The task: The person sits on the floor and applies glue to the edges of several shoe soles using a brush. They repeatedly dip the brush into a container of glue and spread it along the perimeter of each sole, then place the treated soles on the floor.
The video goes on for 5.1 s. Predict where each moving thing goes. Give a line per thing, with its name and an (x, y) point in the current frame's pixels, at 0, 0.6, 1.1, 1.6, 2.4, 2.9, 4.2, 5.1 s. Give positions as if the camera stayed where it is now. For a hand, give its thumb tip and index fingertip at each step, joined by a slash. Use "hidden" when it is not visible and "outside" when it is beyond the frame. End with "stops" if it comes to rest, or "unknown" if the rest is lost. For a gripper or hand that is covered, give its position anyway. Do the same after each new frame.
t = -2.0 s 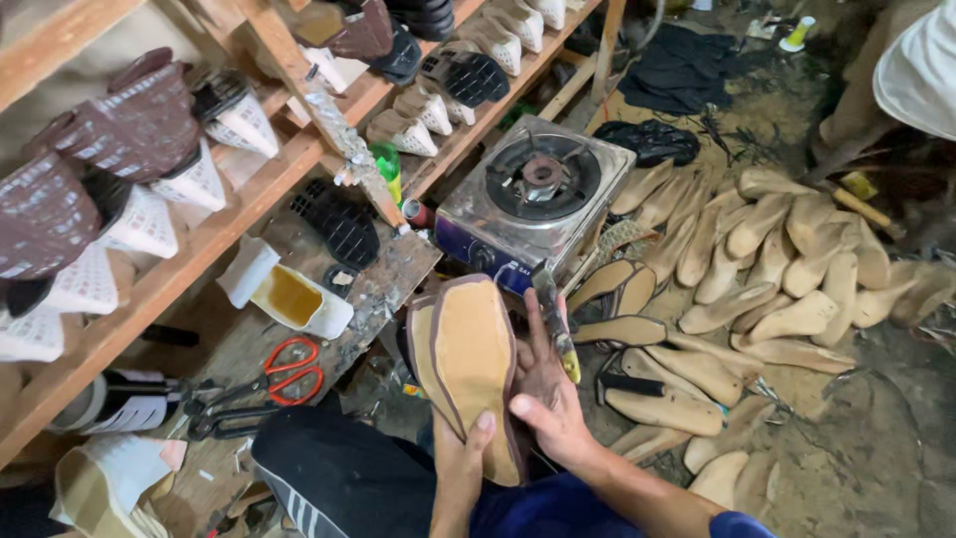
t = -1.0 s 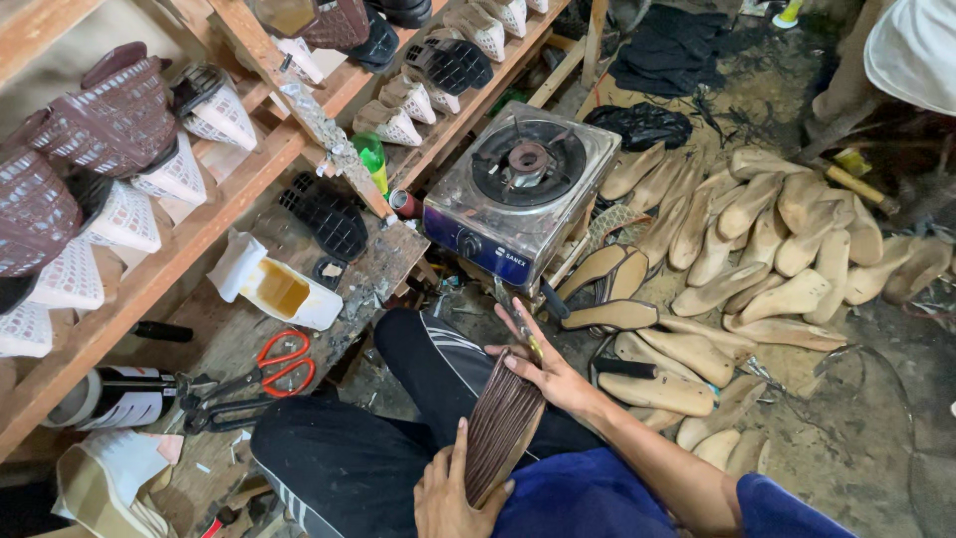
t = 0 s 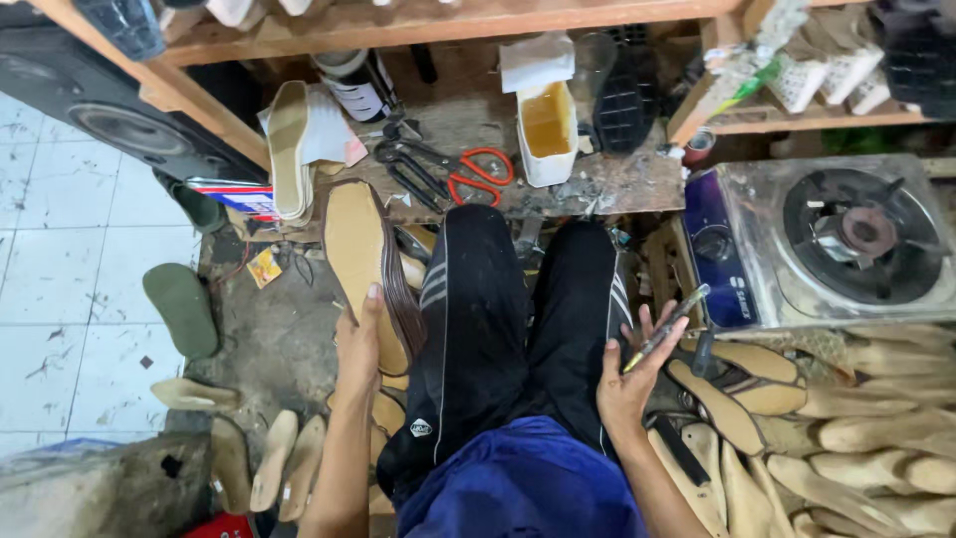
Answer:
glue brush with yellow-tipped handle: (666, 327) (649, 311) (626, 325) (658, 173) (584, 120) (591, 174) (496, 383) (590, 119)
stack of tan brown-edged insoles: (376, 276) (419, 161) (434, 159) stops
tan insole with brown edge: (363, 273) (417, 160) (388, 184) (433, 316) (420, 328) (483, 306) (429, 238) (420, 317)
left hand: (373, 291)/(375, 285) (414, 173)/(401, 169) (384, 189)/(380, 170) (398, 308)/(420, 294) (380, 312)/(409, 271) (454, 279)/(477, 229) (403, 228)/(417, 188) (370, 316)/(396, 298)
right hand: (613, 341)/(687, 317) (606, 330)/(668, 298) (611, 331)/(630, 307) (634, 177)/(636, 164) (576, 143)/(596, 140) (555, 193)/(551, 182) (491, 365)/(476, 353) (580, 135)/(600, 134)

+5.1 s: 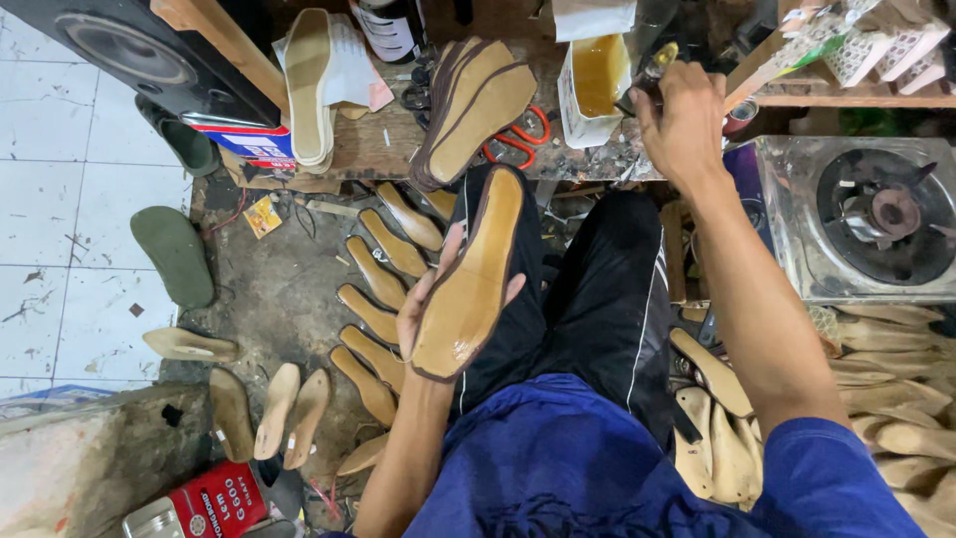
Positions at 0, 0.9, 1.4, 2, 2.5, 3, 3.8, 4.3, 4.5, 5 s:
glue brush with yellow-tipped handle: (647, 78) (546, 323) (583, 309) (584, 269) (538, 335) (735, 235) (831, 363) (824, 337) (819, 333) (732, 291)
tan insole with brown edge: (469, 276) (496, 214) (464, 195) (498, 208) (487, 205) (658, 260) (873, 48) (882, 39) stops
tan insole with brown edge: (482, 121) (482, 121) (482, 121) (482, 121) (482, 121) (482, 121) (482, 121) (482, 121) (482, 121) (495, 104)
left hand: (419, 273)/(443, 256) (469, 222)/(488, 159) (434, 214)/(439, 141) (465, 233)/(477, 153) (455, 225)/(474, 152) (576, 271)/(612, 263) (833, 92)/(840, 76) (748, 168)/(758, 143) (581, 170)/(597, 140) (480, 142)/(471, 105)
right hand: (635, 95)/(655, 95) (520, 330)/(515, 314) (550, 289)/(551, 277) (548, 274)/(548, 261) (519, 317)/(520, 309) (742, 242)/(719, 217) (822, 363)/(828, 343) (817, 339)/(818, 319) (814, 334)/(813, 314) (727, 295)/(720, 273)

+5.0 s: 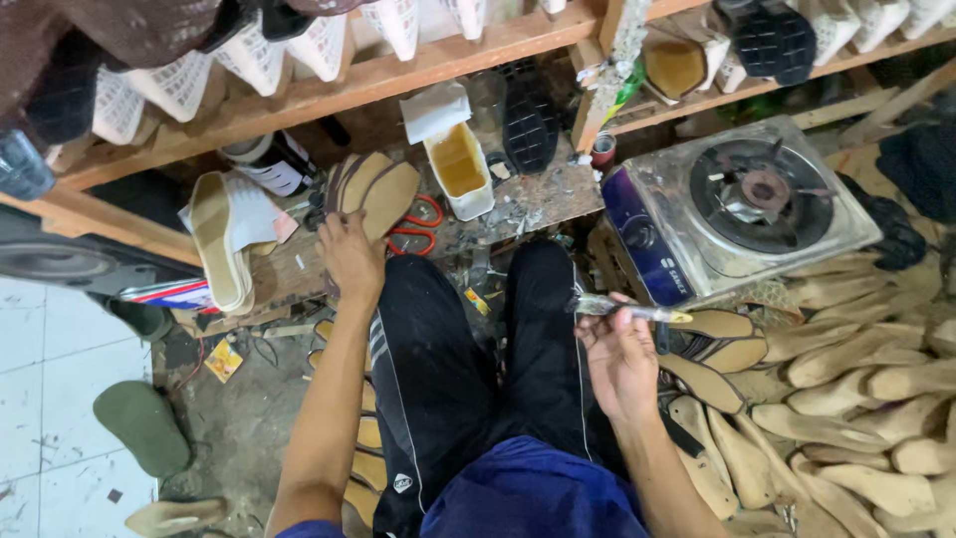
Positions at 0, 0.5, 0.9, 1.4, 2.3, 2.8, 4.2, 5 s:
glue brush with yellow-tipped handle: (630, 309) (581, 230) (471, 162) (492, 154) (450, 391) (455, 438) (474, 189) (435, 434)
tan insole with brown edge: (382, 206) (367, 339) (390, 401) (381, 382) (388, 322) (378, 315) (378, 352) (370, 323)
left hand: (381, 241)/(361, 214) (363, 356)/(344, 292) (357, 399)/(372, 344) (350, 382)/(363, 323) (360, 333)/(366, 265) (355, 312)/(354, 254) (342, 387)/(374, 312) (349, 335)/(359, 276)
right hand: (627, 314)/(614, 296) (563, 235)/(558, 221) (467, 176)/(471, 167) (484, 173)/(494, 165) (421, 404)/(412, 391) (430, 431)/(414, 417) (450, 209)/(448, 205) (420, 434)/(408, 422)

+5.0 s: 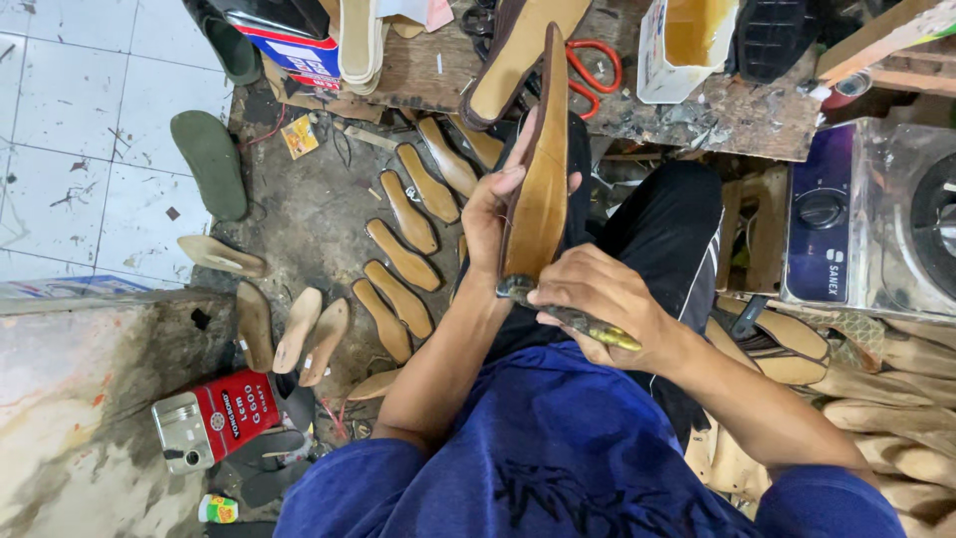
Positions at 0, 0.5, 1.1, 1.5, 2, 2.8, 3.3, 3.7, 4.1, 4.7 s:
glue brush with yellow-tipped handle: (571, 314) (590, 291) (593, 348) (648, 187) (706, 207) (733, 273) (694, 266) (688, 263) (694, 263) (684, 257)
tan insole with brown edge: (539, 167) (523, 151) (515, 141) (573, 182) (550, 169) outside outside outside stops
tan insole with brown edge: (523, 54) (523, 54) (523, 54) (523, 54) (523, 54) (523, 54) (523, 54) (523, 54) (523, 54) (545, 21)
left hand: (512, 170)/(540, 108) (488, 166)/(526, 94) (484, 156)/(491, 88) (503, 156)/(585, 121) (510, 175)/(556, 122) (791, 210)/(817, 187) outside outside (880, 206)/(905, 194) (536, 64)/(521, 11)
right hand: (551, 306)/(549, 290) (567, 266)/(571, 256) (547, 322)/(544, 310) (593, 194)/(602, 178) (669, 224)/(657, 210) (747, 279)/(732, 257) (704, 275)/(697, 259) (695, 269)/(686, 255) (697, 271)/(689, 258) (687, 263)/(676, 249)

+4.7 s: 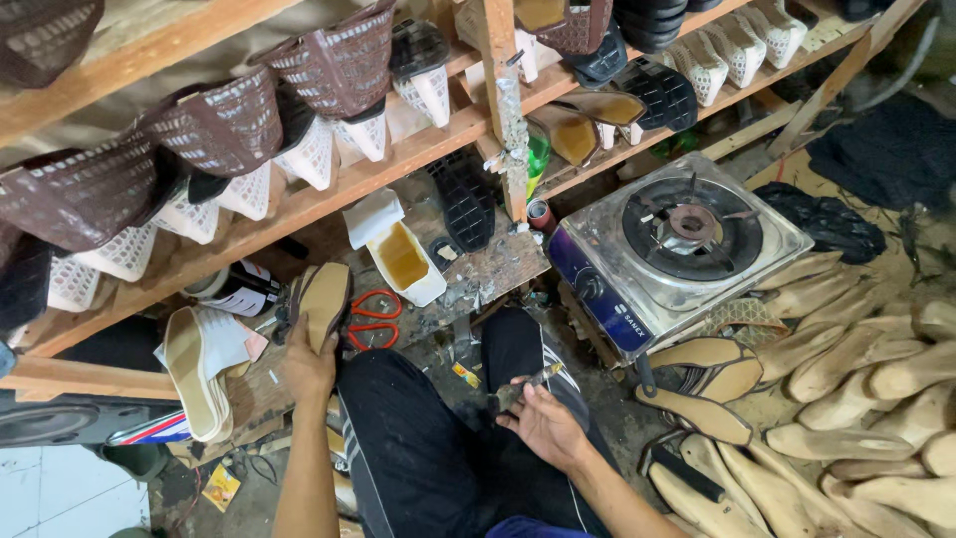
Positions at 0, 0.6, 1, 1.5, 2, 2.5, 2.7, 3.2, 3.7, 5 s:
glue brush with yellow-tipped handle: (526, 386) (502, 303) (401, 255) (415, 264) (389, 382) outside outside (405, 236) (418, 245) (389, 483)
tan insole with brown edge: (323, 306) (334, 481) (304, 528) (329, 496) (345, 458) (326, 441) (334, 423) (236, 457) (314, 514) (338, 452)
left hand: (334, 333)/(301, 313) (325, 485)/(321, 439) outside/(283, 490) (284, 503)/(302, 434) (295, 458)/(331, 387) (300, 434)/(284, 386) (305, 425)/(298, 382) outside/(254, 456) (266, 527)/(287, 457) (306, 460)/(308, 391)
right hand: (531, 389)/(516, 384) (489, 313)/(484, 304) (404, 270)/(403, 259) (412, 285)/(424, 275) (368, 407)/(362, 398) outside outside (405, 252)/(408, 240) (414, 266)/(426, 260) (378, 507)/(362, 502)

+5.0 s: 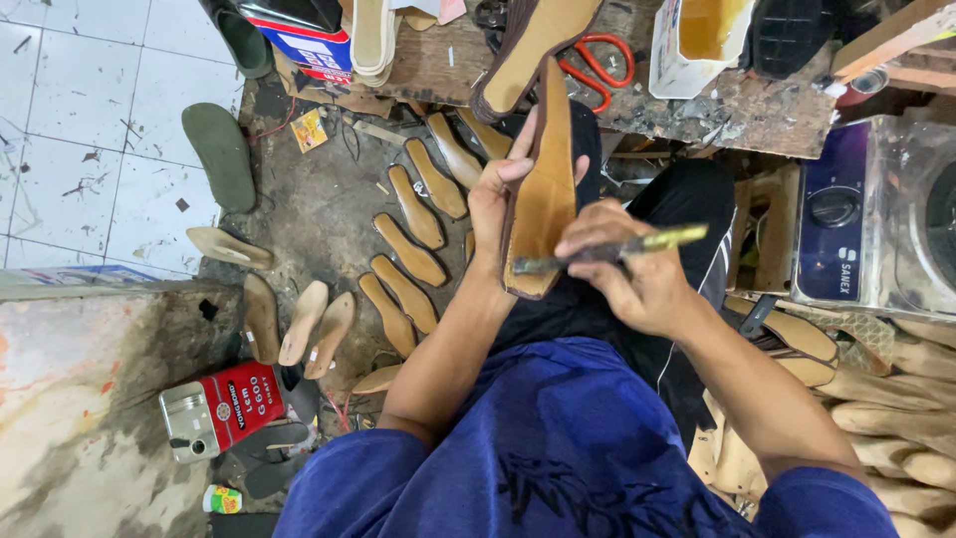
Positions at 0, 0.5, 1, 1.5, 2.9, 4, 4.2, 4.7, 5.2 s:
glue brush with yellow-tipped handle: (609, 250) (601, 277) (627, 263) (563, 275) hidden (690, 237) (695, 237) (701, 230) (801, 38)
tan insole with brown edge: (541, 182) (500, 150) (496, 140) (535, 171) outside outside stops
tan insole with brown edge: (536, 48) (536, 48) (536, 48) (536, 48) (536, 48) (536, 48) (536, 48) (558, 10) outside
left hand: (514, 167)/(541, 98) (467, 143)/(465, 75) (478, 144)/(457, 68) (505, 172)/(542, 99) (800, 241)/(831, 213) (778, 182)/(811, 155) (574, 89)/(585, 56) (525, 61)/(520, 14) (453, 80)/(452, 14)
right hand: (578, 261)/(575, 246) (569, 269)/(578, 256) (575, 266)/(577, 253) (555, 256)/(555, 242) (714, 245)/(704, 215) (698, 247)/(689, 230) (701, 242)/(692, 225) (702, 234)/(690, 218) (762, 45)/(771, 31)

